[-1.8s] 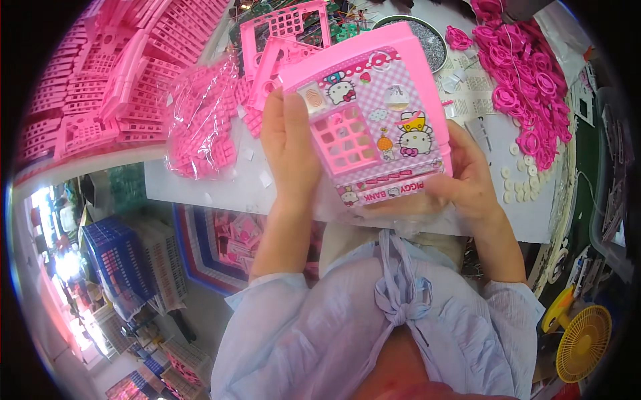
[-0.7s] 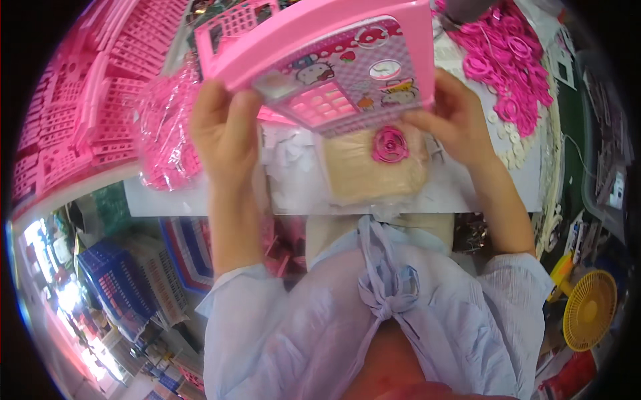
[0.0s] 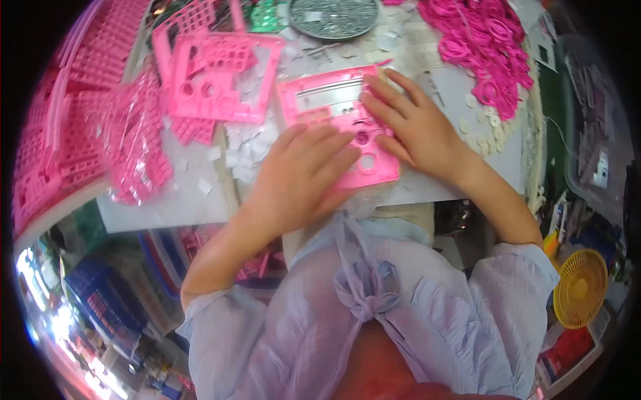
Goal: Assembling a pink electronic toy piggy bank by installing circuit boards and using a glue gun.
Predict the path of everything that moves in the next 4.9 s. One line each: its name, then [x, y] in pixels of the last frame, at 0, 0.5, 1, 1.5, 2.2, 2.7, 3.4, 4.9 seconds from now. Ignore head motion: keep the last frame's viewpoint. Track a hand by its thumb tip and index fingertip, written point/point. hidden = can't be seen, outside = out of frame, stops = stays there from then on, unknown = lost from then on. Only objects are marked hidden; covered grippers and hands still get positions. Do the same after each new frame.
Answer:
white plastic washer: hidden hidden [380, 141] [361, 138] [353, 141] [347, 143] stops
grey electric screwdriver: outside outside outside outside outside outside [490, 100] [440, 126]
left hand: [340, 188]/[350, 158] [341, 178]/[348, 158] [377, 161]/[380, 155] [345, 173]/[345, 156] [343, 171]/[343, 153] [335, 10]/[329, 12] [371, 148]/[365, 150] [363, 164]/[358, 154]
right hand: [378, 139]/[366, 99] [465, 102]/[470, 98] [381, 145]/[378, 132] [378, 134]/[378, 123] [370, 134]/[365, 117] [450, 67]/[474, 42] [497, 142]/[464, 37] [361, 142]/[368, 109]

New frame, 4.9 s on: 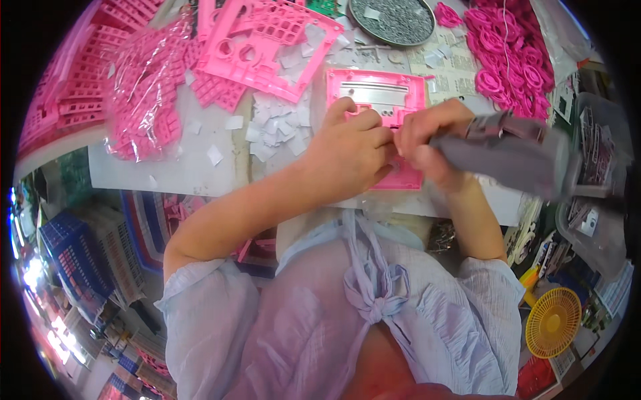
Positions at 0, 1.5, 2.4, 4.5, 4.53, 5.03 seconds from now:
grey electric screwdriver: [496, 155] [554, 19] stops
pink button keypad: hidden [263, 112] [351, 126] [350, 133] stops
brown circuit board with wires: hidden hidden hidden [338, 36] [333, 48] [307, 98]
left hand: [388, 168]/[386, 157] [242, 114]/[262, 104] [336, 161]/[343, 140] [310, 85]/[318, 66] [310, 87]/[318, 64] [305, 116]/[304, 73]
right hand: [409, 147]/[422, 118] [438, 124]/[463, 85] [358, 113]/[360, 100] [364, 60]/[356, 54] [363, 71]/[354, 61] [381, 86]/[380, 84]

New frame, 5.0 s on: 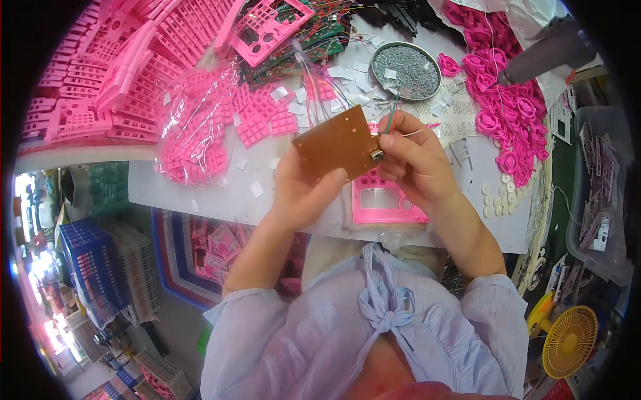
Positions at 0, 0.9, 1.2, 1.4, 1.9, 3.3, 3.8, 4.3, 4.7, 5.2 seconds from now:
brown circuit board with wires: [338, 146] [308, 133] [318, 139] [303, 136] [318, 139] [335, 135] [353, 183] [401, 239] [394, 192] [377, 168]
left hand: [336, 160]/[335, 127] [298, 143]/[308, 117] [312, 157]/[315, 123] [303, 156]/[303, 123] [312, 156]/[309, 123] [318, 150]/[334, 112] [338, 194]/[353, 169] [371, 253]/[380, 240] [372, 244]/[382, 213] [345, 227]/[343, 194]
right hand: [391, 136]/[390, 135] [408, 153]/[408, 151] [370, 137]/[362, 138] [385, 137]/[375, 131] [384, 137]/[363, 114] [375, 134]/[359, 133] [511, 179]/[503, 171] [444, 258]/[433, 235] [401, 189]/[388, 177] [381, 164]/[382, 145]

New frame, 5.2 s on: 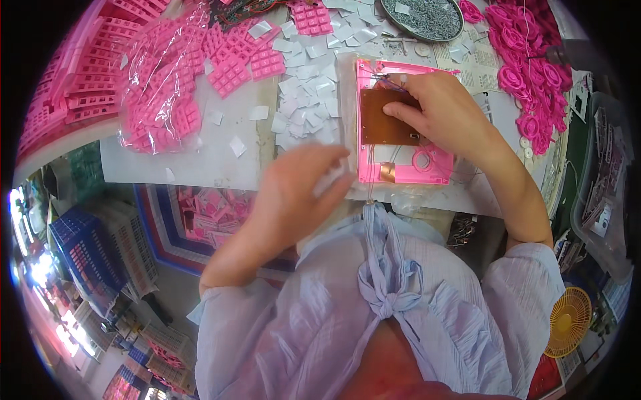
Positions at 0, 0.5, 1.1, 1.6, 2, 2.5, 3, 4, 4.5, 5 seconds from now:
grey electric screwdriver: hidden hidden hidden hidden [599, 179] [594, 200] [589, 181] [586, 179] [585, 170] [542, 117]
left hand: [348, 188]/[346, 148] [378, 188]/[382, 142] [439, 23]/[436, 15] outside [413, 147]/[416, 148] [418, 161]/[403, 153] [419, 159]/[401, 152] [399, 153]/[402, 149] [398, 139]/[398, 135] [393, 148]/[386, 144]
right hand: [392, 112]/[393, 89] [395, 163]/[390, 121] unknown

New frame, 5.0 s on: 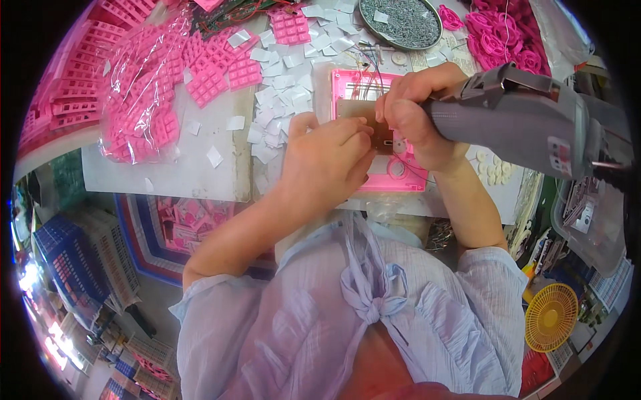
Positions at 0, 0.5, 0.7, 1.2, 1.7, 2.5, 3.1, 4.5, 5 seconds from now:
grey electric screwdriver: [516, 122] [554, 163] [561, 172] [571, 179] [565, 143] [499, 184] [528, 166] [512, 41] [512, 41]
left hand: [368, 156]/[360, 153] [382, 146]/[382, 138] [394, 137]/[394, 129] [402, 130]/[409, 124] [420, 39]/[415, 29] [392, 43]/[384, 38] [355, 161]/[351, 152] [315, 175]/[318, 168] [318, 191]/[327, 187]
right hand: [387, 105]/[403, 84] [493, 167]/[484, 100] [527, 179]/[519, 111] [550, 201]/[547, 124] [520, 131]/[516, 79] [363, 176]/[380, 151] [416, 189]/[418, 125] [369, 182]/[355, 179] [378, 186]/[363, 187]

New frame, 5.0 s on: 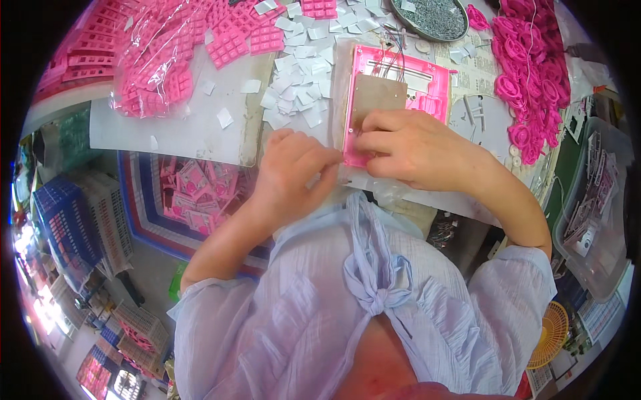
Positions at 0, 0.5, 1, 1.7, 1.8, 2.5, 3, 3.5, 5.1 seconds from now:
left hand: [326, 163]/[336, 160] [367, 132]/[369, 125] [362, 127]/[364, 124] [370, 125]/[369, 125] [365, 119]/[367, 115] [365, 131]/[366, 126] [364, 127]/[366, 123] [367, 131]/[370, 116] [358, 96]/[356, 95]
right hand: [388, 167]/[373, 165] [394, 118]/[387, 107] [390, 121]/[386, 111] [392, 125]/[391, 113] [393, 122]/[394, 115] [394, 113]/[394, 101] [389, 142]/[393, 132] [382, 153]/[385, 143] [374, 177]/[366, 144]

